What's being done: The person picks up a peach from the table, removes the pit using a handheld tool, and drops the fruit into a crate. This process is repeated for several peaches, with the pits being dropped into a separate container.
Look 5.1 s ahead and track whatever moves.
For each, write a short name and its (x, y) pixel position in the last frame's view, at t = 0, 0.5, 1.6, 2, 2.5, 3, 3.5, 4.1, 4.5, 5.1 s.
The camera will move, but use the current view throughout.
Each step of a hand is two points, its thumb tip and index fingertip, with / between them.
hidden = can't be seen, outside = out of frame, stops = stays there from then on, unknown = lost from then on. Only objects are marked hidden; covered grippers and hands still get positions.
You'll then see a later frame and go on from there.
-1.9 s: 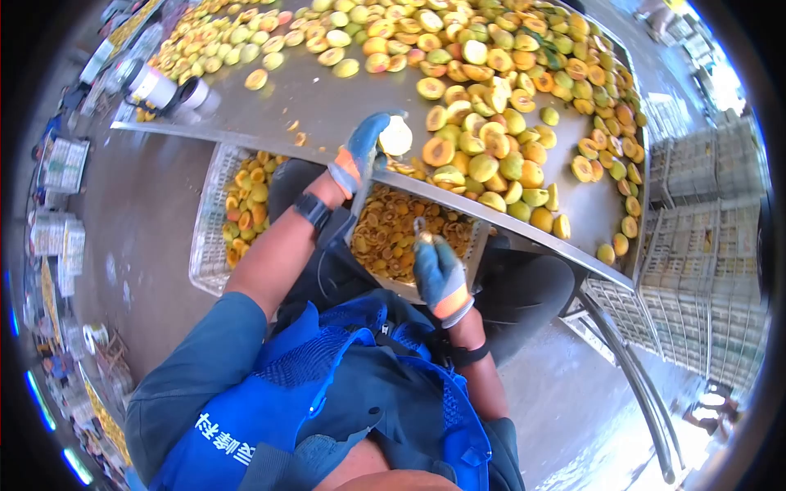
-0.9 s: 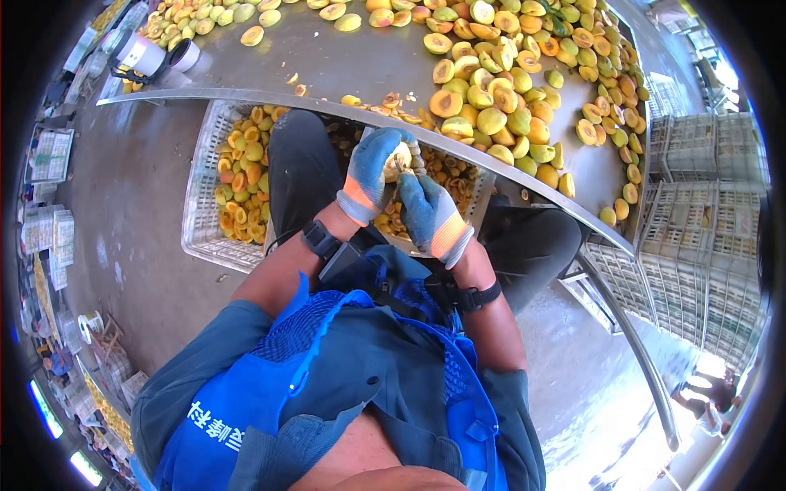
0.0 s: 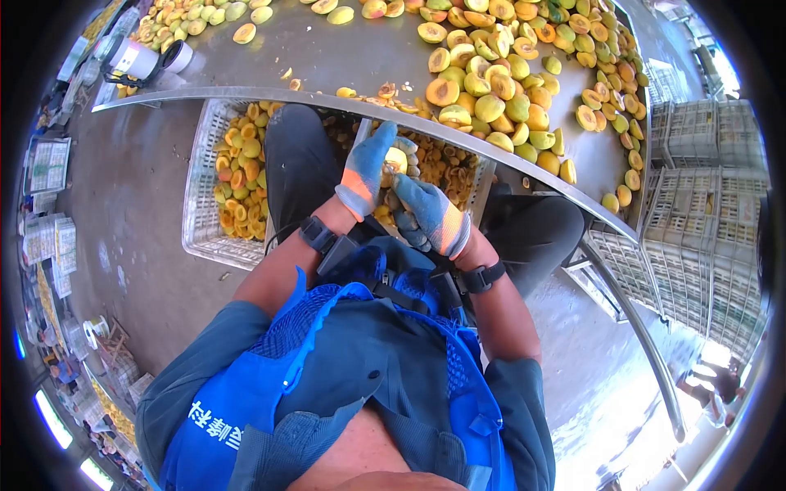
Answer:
handheld pitting tool: (393, 180) (382, 188) (387, 200) (406, 186) (414, 198) (442, 161) (443, 162) (390, 166) (391, 166) (383, 180)
orange-yellow peach half: (442, 92) (442, 92) (442, 92) (442, 92) (448, 90) (411, 83) (364, 149) (366, 156) (375, 155) (375, 171)
left hand: (385, 122)/(407, 145) (378, 137)/(393, 154) (377, 133)/(398, 156) (264, 107)/(255, 98) (448, 95)/(430, 81) (401, 75)/(415, 68) (343, 136)/(373, 125) (350, 142)/(371, 130) (365, 145)/(380, 133) (366, 140)/(391, 148)
right hand: (400, 176)/(391, 207) (393, 182)/(387, 212) (399, 192)/(392, 221) (401, 196)/(406, 205) (416, 207)/(426, 210) (438, 176)/(451, 178) (437, 169)/(452, 172) (387, 178)/(386, 178) (391, 171)/(376, 176) (392, 186)/(381, 213)

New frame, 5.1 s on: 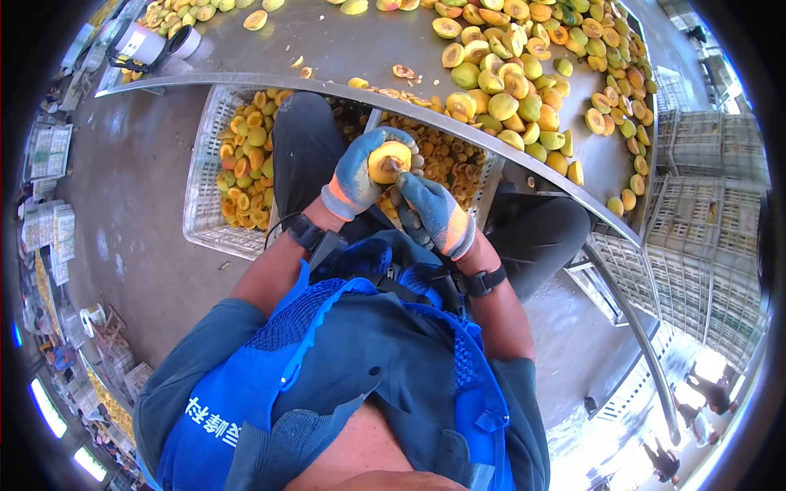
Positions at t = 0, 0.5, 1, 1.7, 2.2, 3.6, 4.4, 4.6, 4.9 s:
handheld pitting tool: (397, 172) (393, 185) (405, 193) (403, 179) (428, 185) (425, 154) (425, 158) (420, 162) (416, 163)
orange-yellow peach half: (389, 162) (393, 165) (409, 170) (367, 132) hidden hidden hidden hidden hidden
yellow-green peach half: (461, 106) (461, 106) (461, 106) (461, 106) (461, 106) (419, 142) (412, 147) (407, 153) (406, 153)
left hand: (381, 131)/(406, 140) (369, 132)/(399, 149) (403, 135)/(423, 157) (365, 119)/(373, 106) (448, 93)/(453, 71) (404, 129)/(424, 125) (393, 141)/(414, 123) (395, 133)/(413, 126) (395, 126)/(414, 126)
right hand: (406, 178)/(393, 205) (400, 185)/(392, 213) (412, 186)/(402, 214) (404, 188)/(417, 195) (427, 195)/(434, 200) (421, 166)/(425, 164) (422, 172)/(422, 176) (417, 172)/(418, 176) (414, 172)/(421, 176)

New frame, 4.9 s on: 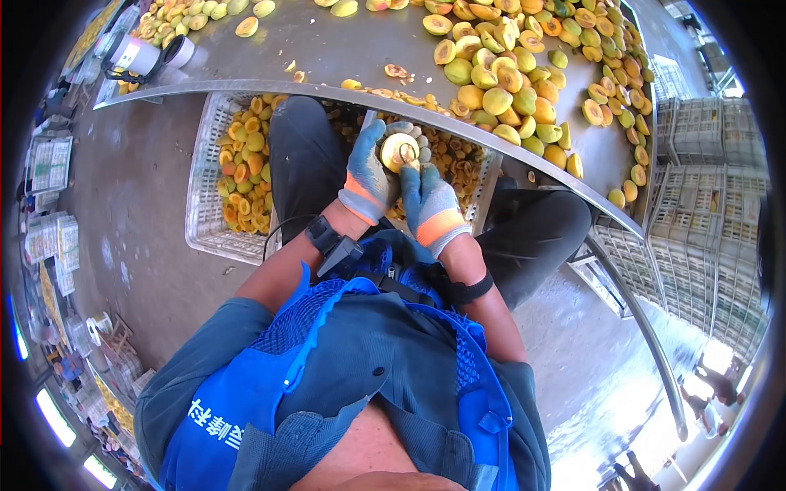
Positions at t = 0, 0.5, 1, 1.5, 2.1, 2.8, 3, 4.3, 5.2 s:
handheld pitting tool: (410, 162) (410, 165) (401, 175) (406, 179) (399, 176) (401, 178) (398, 174) (393, 176) (399, 189)
yellow-green peach half: (399, 152) (404, 155) (397, 163) (402, 169) (399, 161) (401, 164) (399, 160) (402, 160) (399, 175)
left hand: (387, 126)/(406, 125) (393, 130)/(415, 130) (387, 136)/(405, 147) (415, 154)/(417, 166) (389, 137)/(403, 146) (396, 139)/(407, 147) (390, 137)/(401, 142) (396, 133)/(411, 142) (408, 151)/(409, 159)
right hand: (408, 171)/(416, 175) (409, 168)/(396, 183) (400, 182)/(388, 197) (405, 184)/(393, 202) (398, 180)/(384, 197) (395, 186)/(397, 190) (393, 179)/(385, 190) (396, 181)/(384, 204) (393, 203)/(405, 198)

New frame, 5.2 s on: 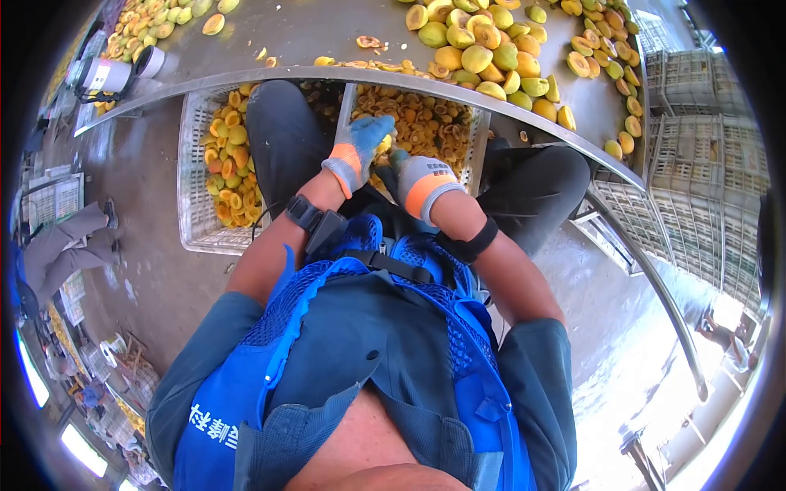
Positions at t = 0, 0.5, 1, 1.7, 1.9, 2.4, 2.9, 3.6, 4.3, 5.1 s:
handheld pitting tool: (384, 157) (406, 166) (417, 154) (406, 152) (412, 154) (421, 149) (436, 148) (448, 113) (398, 144) (387, 142)
yellow-green peach half: (383, 144) (326, 114) hidden hidden hidden hidden hidden hidden hidden hidden
yellow peach half: hidden hidden hidden hidden hidden hidden (480, 55) (419, 93) (375, 131) (382, 130)
left hand: (389, 118)/(391, 126) (307, 97)/(334, 94) (174, 147)/(173, 142) (248, 233)/(251, 229) (229, 219)/(230, 214) (221, 117)/(220, 112) (480, 67)/(484, 43) (413, 94)/(418, 72) (354, 101)/(380, 103) (367, 106)/(387, 110)
right hand: (380, 172)/(392, 166) (402, 170)/(419, 174) (412, 162)/(417, 165) (401, 164)/(412, 165) (405, 165)/(416, 167) (414, 159)/(421, 169) (430, 162)/(432, 161) (442, 128)/(435, 130) (399, 154)/(401, 161) (388, 150)/(384, 162)

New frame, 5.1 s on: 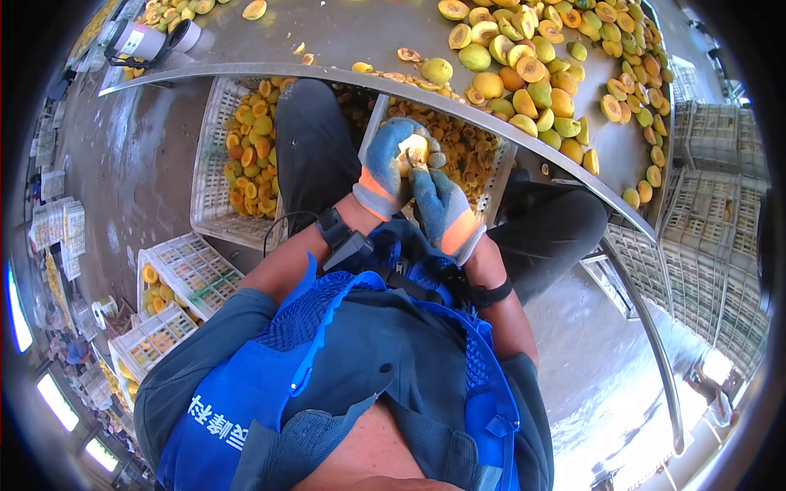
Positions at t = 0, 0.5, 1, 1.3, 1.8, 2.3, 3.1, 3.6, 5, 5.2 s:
handheld pitting tool: (416, 164) (410, 174) (412, 183) (417, 189) (413, 193) (428, 190) (455, 133) (427, 155) (417, 155) (413, 159)
yellow peach half: (413, 152) (408, 154) (414, 157) (423, 168) (419, 173) hidden hidden hidden hidden hidden
green-skinned peach half: (436, 71) (436, 71) (436, 71) (436, 71) (436, 71) (436, 71) (412, 81) (414, 127) (418, 141) (415, 146)
left hand: (402, 125)/(421, 133) (394, 122)/(415, 138) (408, 131)/(424, 146) (418, 141)/(434, 159) (414, 138)/(432, 162) (276, 86)/(264, 77) (385, 59)/(429, 68) (400, 111)/(424, 112) (405, 118)/(420, 123) (401, 115)/(420, 131)
right hand: (416, 174)/(410, 183) (424, 167)/(409, 197) (420, 174)/(410, 202) (428, 178)/(422, 207) (425, 186)/(417, 212) (424, 195)/(436, 206) (456, 148)/(445, 150) (424, 166)/(417, 169) (414, 164)/(412, 169) (413, 167)/(403, 184)

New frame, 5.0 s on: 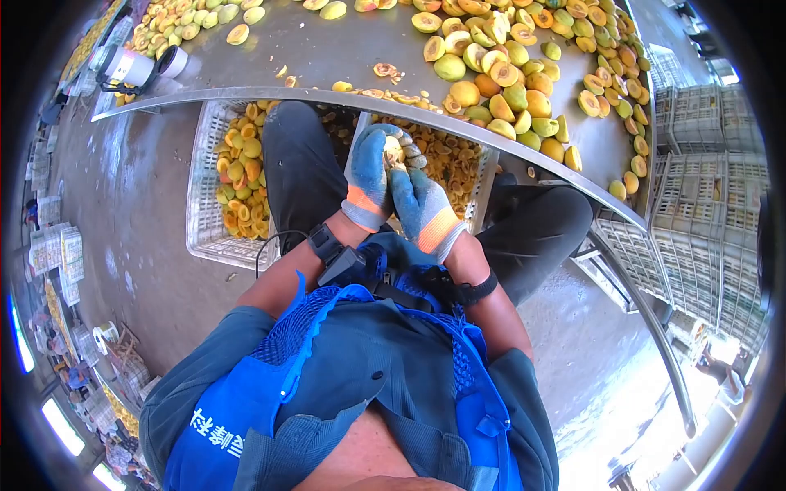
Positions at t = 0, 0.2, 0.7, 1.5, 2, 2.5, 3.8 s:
handheld pitting tool: (397, 167) (393, 171) (390, 176) (393, 177) (409, 195) (436, 178) (411, 155)
green-skinned peach half: (393, 152) (391, 156) (392, 160) (299, 132) hidden hidden hidden
orange-skinned peach half: (464, 93) (464, 93) (464, 93) (464, 93) (464, 93) (458, 95) (405, 142)
left hand: (381, 131)/(397, 135) (379, 130)/(397, 143) (372, 126)/(397, 142) (275, 109)/(297, 110) (428, 95)/(427, 81) (453, 98)/(450, 77) (387, 121)/(408, 122)
right hand: (394, 175)/(393, 181) (392, 178)/(385, 196) (398, 178)/(390, 209) (401, 188)/(390, 211) (407, 206)/(417, 203) (428, 191)/(430, 191) (411, 167)/(405, 171)

